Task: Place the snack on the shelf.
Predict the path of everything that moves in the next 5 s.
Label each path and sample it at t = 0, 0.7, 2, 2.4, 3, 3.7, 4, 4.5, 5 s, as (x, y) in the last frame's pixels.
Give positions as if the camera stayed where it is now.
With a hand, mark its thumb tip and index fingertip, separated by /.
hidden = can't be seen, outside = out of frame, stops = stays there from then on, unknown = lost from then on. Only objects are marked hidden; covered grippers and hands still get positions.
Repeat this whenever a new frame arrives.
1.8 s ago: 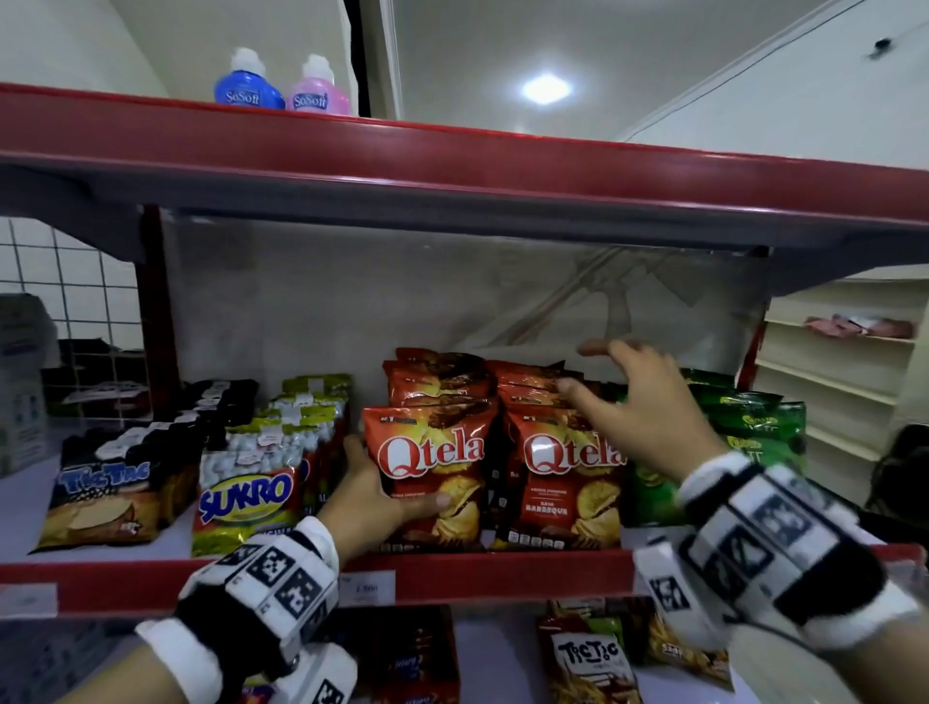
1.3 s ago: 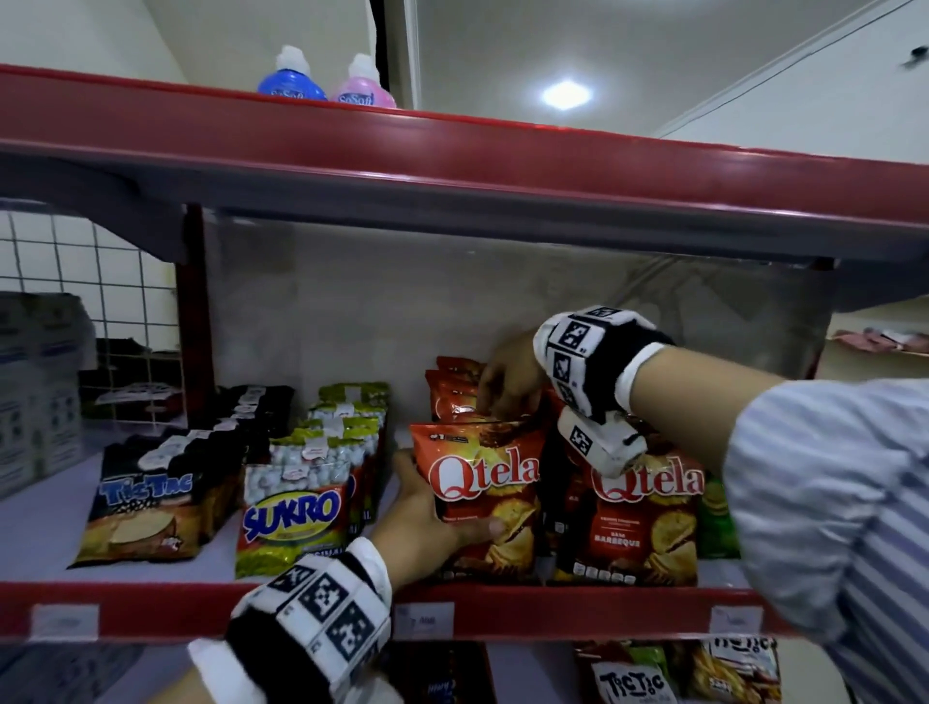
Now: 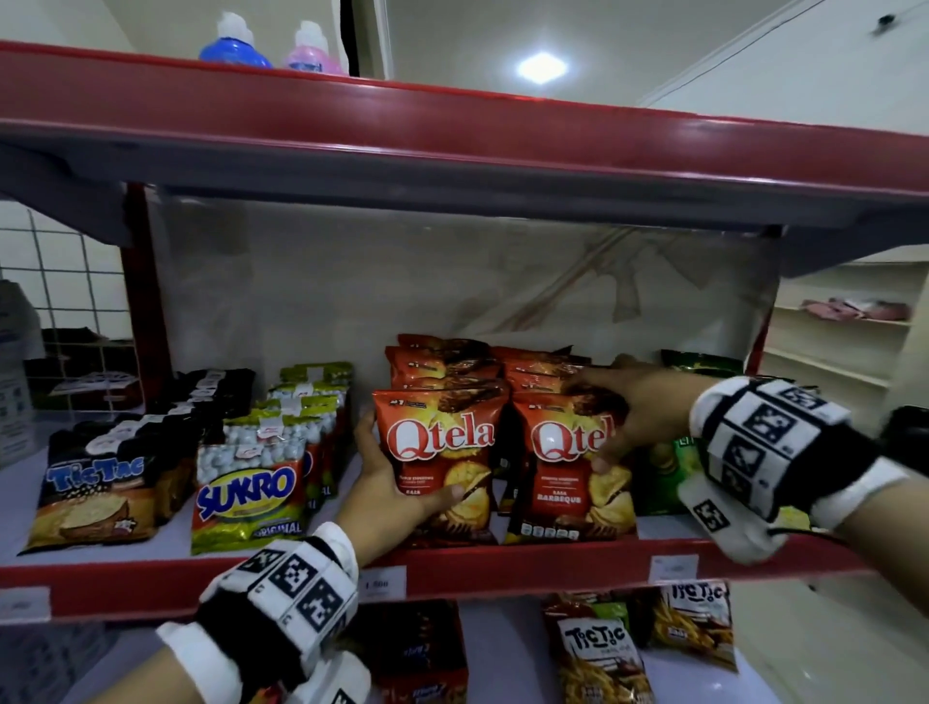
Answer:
red Qtela chips bag: (441, 464) (436, 463) (418, 467) stops
red Qtela chips bag: (572, 467) (566, 467) (585, 468) (570, 474) (566, 470) (592, 463) (575, 466) stops
green Chitato Lite chips bag: (809, 463) (809, 463) (809, 463) (809, 463) (809, 463) (809, 463) (819, 477) (828, 469) (850, 472)
left hand: (457, 487)/(373, 401) (455, 484)/(365, 404) (635, 422)/(571, 344) (624, 421)/(560, 384) (608, 399)/(541, 392) (597, 393)/(613, 360) (705, 469)/(682, 415) (696, 487)/(655, 405) (818, 503)/(725, 401)
right hand: (599, 473)/(561, 385) (582, 470)/(567, 390) (602, 313)/(587, 316) (556, 343)/(552, 329) (559, 324)/(554, 317) (711, 328)/(720, 321) (757, 441)/(743, 386) (798, 475)/(774, 407) (775, 344)/(755, 339)

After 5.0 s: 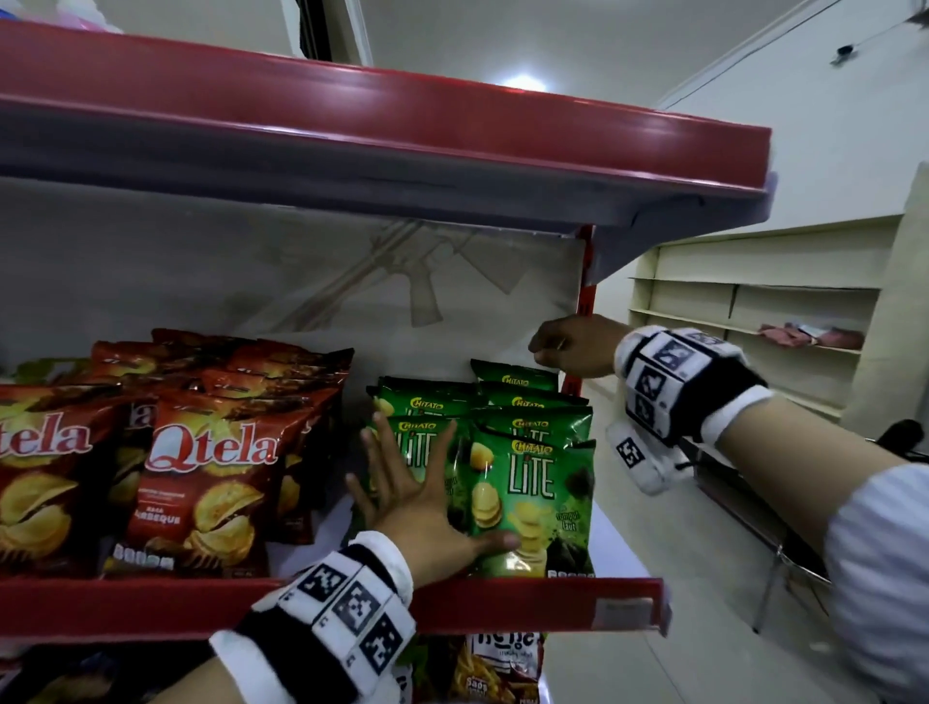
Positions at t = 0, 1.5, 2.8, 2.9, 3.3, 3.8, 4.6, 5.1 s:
green Chitato Lite chips bag: (417, 476) (409, 478) (409, 487) (414, 489) (407, 459) stops
green Chitato Lite chips bag: (528, 504) (519, 497) (527, 497) (530, 496) (523, 494) (520, 486) (522, 469) (524, 472)
left hand: (520, 539)/(452, 415) (506, 539)/(443, 425) (502, 527)/(413, 427) (503, 526)/(411, 432) (495, 519)/(397, 423) (491, 513)/(395, 424) (497, 513)/(401, 413) (488, 529)/(400, 416)
right hand: (532, 352)/(529, 348) (446, 382)/(439, 382) (408, 419)/(412, 399) (411, 439)/(410, 425) (408, 423)/(412, 398) (507, 440)/(530, 409) (528, 463)/(524, 409) (530, 466)/(526, 401)

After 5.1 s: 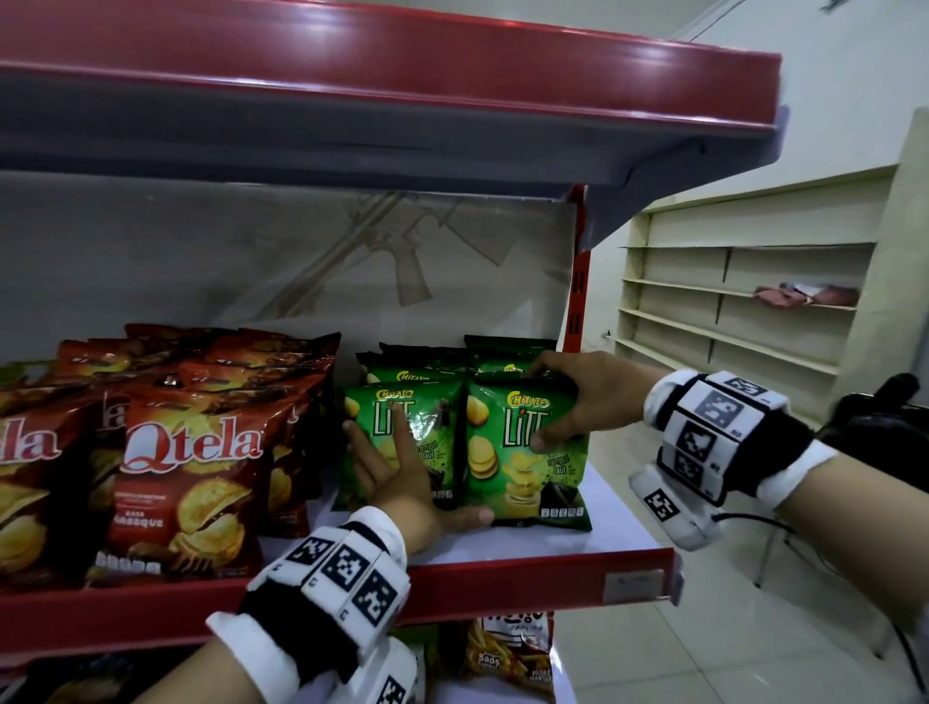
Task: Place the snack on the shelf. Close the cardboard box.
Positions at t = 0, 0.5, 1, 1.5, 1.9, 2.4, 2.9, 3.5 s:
left hand: (491, 510)/(393, 400) (440, 465)/(389, 377) (344, 432)/(343, 442) (117, 601)/(101, 627) outside outside outside outside
right hand: (531, 444)/(524, 376) (514, 377)/(512, 340) (445, 393)/(443, 385) (259, 593)/(254, 591) outside outside outside outside

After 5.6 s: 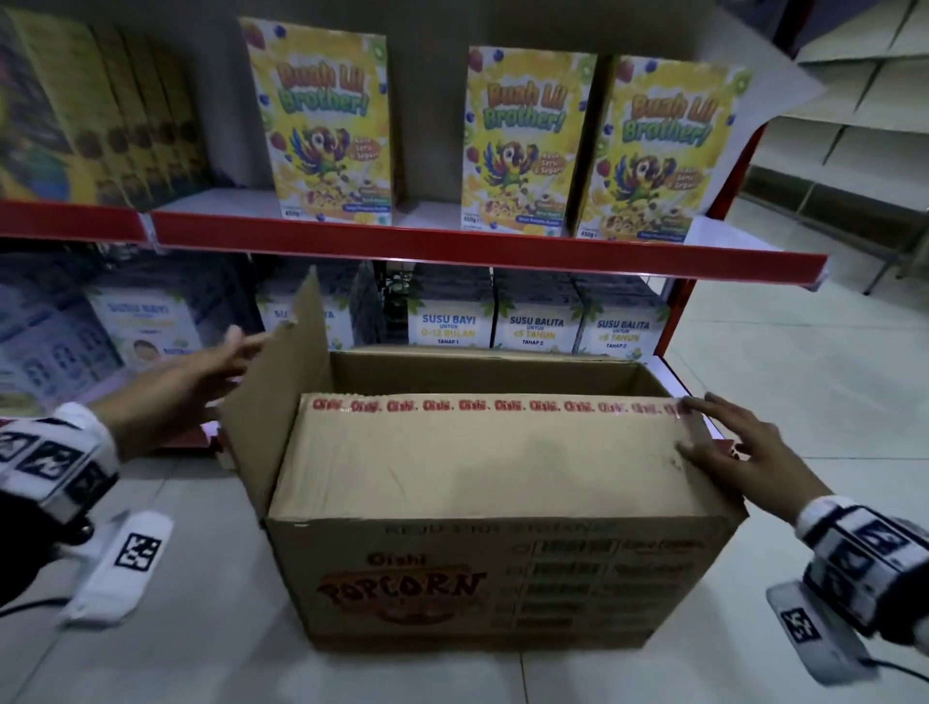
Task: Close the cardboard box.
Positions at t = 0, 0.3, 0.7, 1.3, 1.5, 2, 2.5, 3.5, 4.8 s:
brown Oishi popcorn cardboard box: (501, 501) (495, 497) (506, 500) (504, 513) (502, 522) (491, 518) (333, 513) outside outside
left hand: (276, 346)/(304, 336) (359, 410)/(336, 360) (324, 338)/(334, 355) (285, 320)/(308, 338) (339, 387)/(335, 374) (311, 412)/(324, 459) (107, 408)/(147, 452) unknown
right hand: (685, 448)/(683, 400) (666, 486)/(686, 410) (703, 529)/(710, 434) (705, 490)/(718, 429) (717, 485)/(716, 433) (680, 421)/(671, 431) (539, 401)/(518, 398) outside outside

